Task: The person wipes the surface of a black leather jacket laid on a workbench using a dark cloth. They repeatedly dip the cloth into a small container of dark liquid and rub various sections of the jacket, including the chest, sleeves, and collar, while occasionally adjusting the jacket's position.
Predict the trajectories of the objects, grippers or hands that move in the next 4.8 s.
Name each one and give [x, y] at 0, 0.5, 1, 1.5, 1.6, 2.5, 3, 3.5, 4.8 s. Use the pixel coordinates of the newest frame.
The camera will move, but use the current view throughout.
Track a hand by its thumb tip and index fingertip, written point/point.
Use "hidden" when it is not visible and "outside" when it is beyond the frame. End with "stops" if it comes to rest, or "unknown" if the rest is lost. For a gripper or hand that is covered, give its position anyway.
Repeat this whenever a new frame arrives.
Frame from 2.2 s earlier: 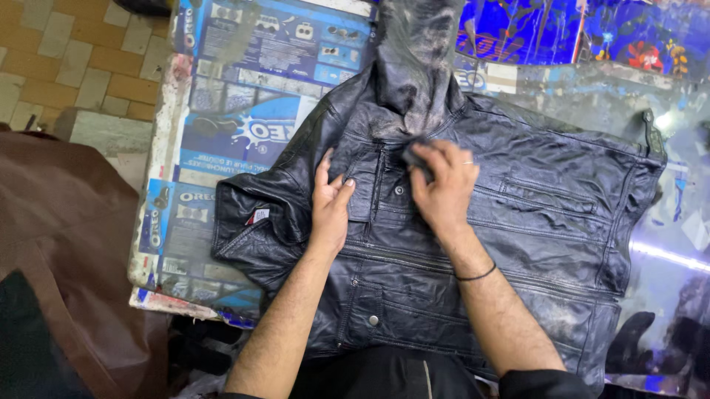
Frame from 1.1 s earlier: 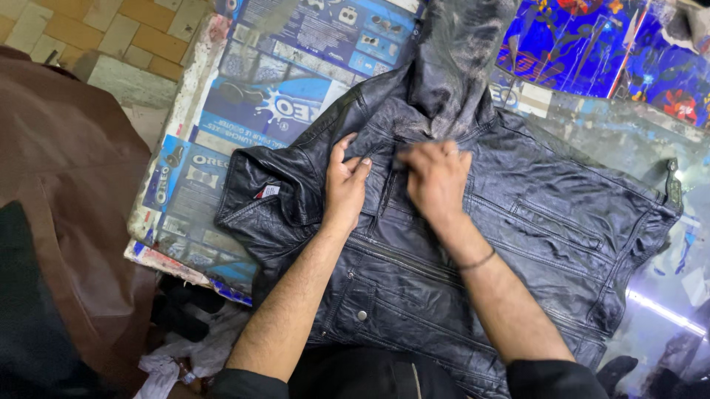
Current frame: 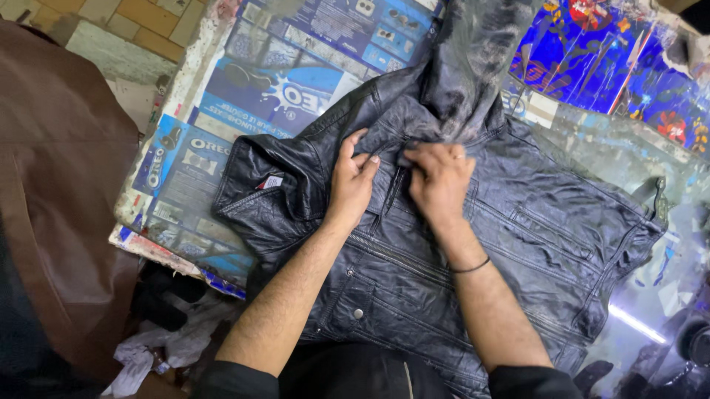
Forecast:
dark wiping cloth: [408, 155] [425, 158] [457, 144] [448, 160] [439, 168] [395, 202] [384, 163] [391, 182] [370, 184]
left hand: [378, 159]/[368, 133] [376, 161]/[366, 133] [376, 161]/[365, 134] [387, 177]/[383, 151] [379, 182]/[379, 150] [370, 179]/[355, 139] [372, 198]/[358, 138] [368, 201]/[353, 143] [320, 191]/[352, 166]
right hand: [422, 164]/[415, 153] [438, 174]/[422, 163] [448, 154]/[461, 137] [446, 175]/[459, 154] [431, 180]/[441, 158] [406, 221]/[389, 208] [400, 180]/[390, 166] [411, 198]/[396, 190] [390, 195]/[374, 187]

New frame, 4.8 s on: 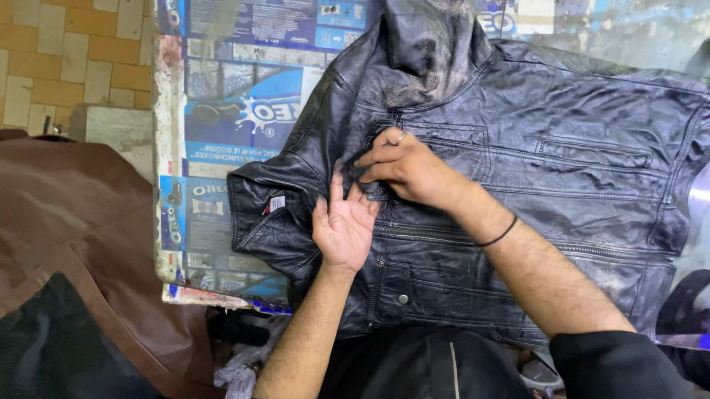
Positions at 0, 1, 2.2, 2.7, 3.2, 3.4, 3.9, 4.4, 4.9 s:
dark wiping cloth: [362, 172] [400, 189] [680, 274] outside outside outside outside [534, 155] [442, 167]
black leather jacket: [449, 202] [452, 201] [456, 195] [461, 200] [465, 205] [467, 207] [496, 213] [470, 203] [452, 193]
left hand: [316, 195]/[342, 158] [315, 195]/[341, 158] [410, 212]/[385, 180] unknown
right hand: [386, 175]/[365, 173] [417, 205]/[398, 203] [671, 296]/[698, 281] outside outside outside outside [526, 174]/[516, 161] [463, 167]/[445, 157]

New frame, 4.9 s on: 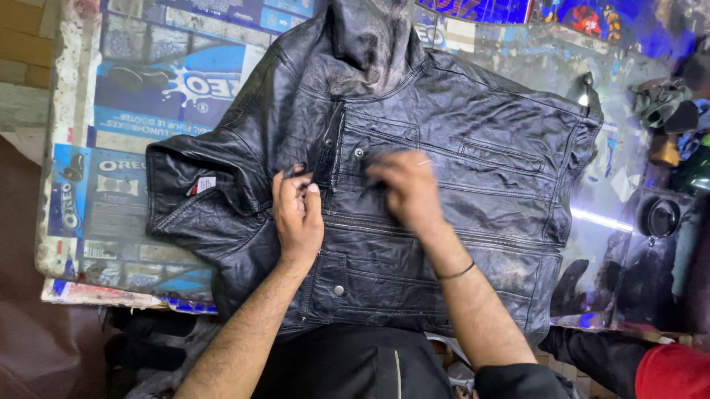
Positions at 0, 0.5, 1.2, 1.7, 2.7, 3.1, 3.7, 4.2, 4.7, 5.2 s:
dark wiping cloth: [375, 172] [384, 162] [373, 165] [361, 152] [367, 125] [481, 164] [486, 166] [538, 183] [451, 133] [413, 98]
right hand: [394, 174]/[379, 162] [399, 178]/[384, 167] [382, 181]/[370, 164] [372, 156]/[369, 141] [374, 136]/[379, 117] [472, 166]/[481, 154] [480, 170]/[486, 153] [534, 189]/[527, 176] [462, 156]/[455, 138] [395, 134]/[385, 115]

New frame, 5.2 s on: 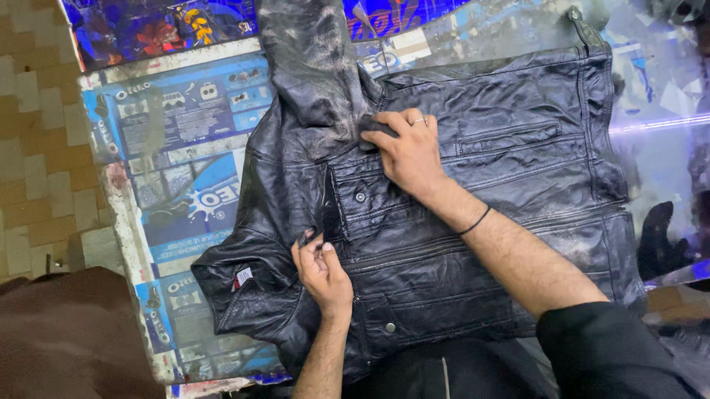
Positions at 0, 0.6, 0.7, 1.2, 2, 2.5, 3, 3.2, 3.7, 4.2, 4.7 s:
dark wiping cloth: [372, 130] [442, 182] [532, 134] [543, 83] [450, 118] [615, 116] [629, 80] [600, 115] [594, 84] [637, 158] [622, 177]
black leather jacket: [405, 219] [403, 215] [403, 215] [412, 221] [427, 215] [421, 220] [450, 223] stops
left hand: [326, 245]/[324, 238] [323, 245]/[319, 238] [323, 245]/[319, 239] [332, 254]/[325, 244] [352, 259]/[345, 245] [354, 252]/[346, 244] [473, 270]/[459, 254] [577, 280]/[574, 256] [587, 266]/[579, 242] [590, 263]/[580, 237] [586, 262]/[580, 234]
right hand: [372, 166]/[354, 156] [469, 189]/[450, 178] [529, 160]/[514, 149] [564, 95]/[555, 82] [457, 134]/[448, 120] [636, 120]/[626, 111] [631, 101]/[618, 92] [611, 128]/[597, 126] [606, 101]/[590, 95] [649, 178]/[632, 169] [632, 190]/[618, 182]

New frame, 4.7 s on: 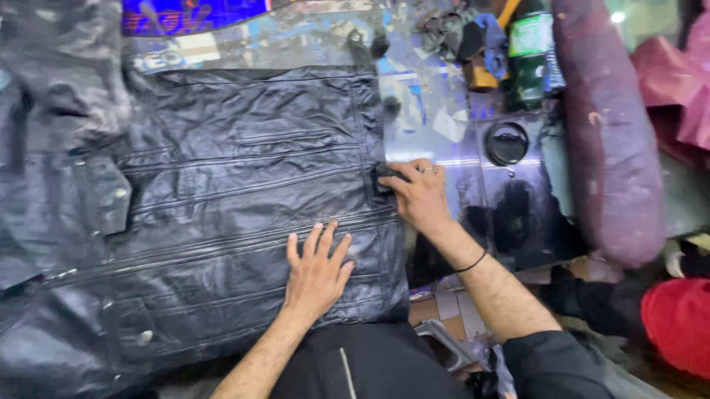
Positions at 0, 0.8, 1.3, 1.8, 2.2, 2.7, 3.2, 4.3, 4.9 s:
dark wiping cloth: [383, 181] [550, 160] [531, 224] [534, 213] [523, 217] [497, 222] [458, 223] [270, 177] [356, 141]
left hand: [351, 265]/[347, 236] [351, 273]/[351, 245] [351, 272]/[350, 244] [353, 271]/[352, 243] [298, 273]/[299, 246] [247, 268]/[247, 242] [234, 266]/[237, 240] [199, 266]/[205, 237] [195, 266]/[202, 240]
right hand: [393, 194]/[377, 185] [537, 174]/[548, 158] [527, 229]/[530, 220] [525, 225]/[523, 214] [509, 228]/[516, 211] [489, 227]/[500, 213] [457, 225]/[471, 212] [295, 180]/[280, 166] [351, 159]/[343, 144]

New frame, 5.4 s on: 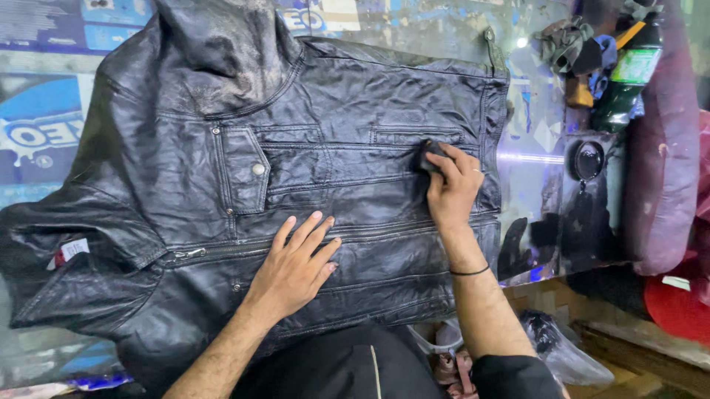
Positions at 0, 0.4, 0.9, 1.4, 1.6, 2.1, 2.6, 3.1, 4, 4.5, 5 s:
dark wiping cloth: [430, 156] [376, 184] [379, 154] [312, 193] [324, 162] [274, 173] [466, 154] [499, 170] [497, 208] [497, 212] [474, 209]
left hand: [336, 267]/[338, 240] [335, 269]/[337, 241] [315, 251]/[317, 234] [257, 215]/[240, 205] [231, 213]/[221, 210] [214, 221]/[206, 222] [235, 224]/[229, 220] [339, 267]/[339, 251] [417, 250]/[421, 230] [416, 250]/[420, 229] [407, 240]/[409, 223]
right hand: [424, 178]/[416, 166] [400, 186]/[390, 174] [368, 184]/[358, 170] [335, 193]/[319, 180] [329, 183]/[318, 165] [274, 208]/[253, 192] [459, 173]/[456, 155] [486, 183]/[496, 167] [498, 223]/[497, 210] [493, 231]/[491, 216] [476, 231]/[468, 220]

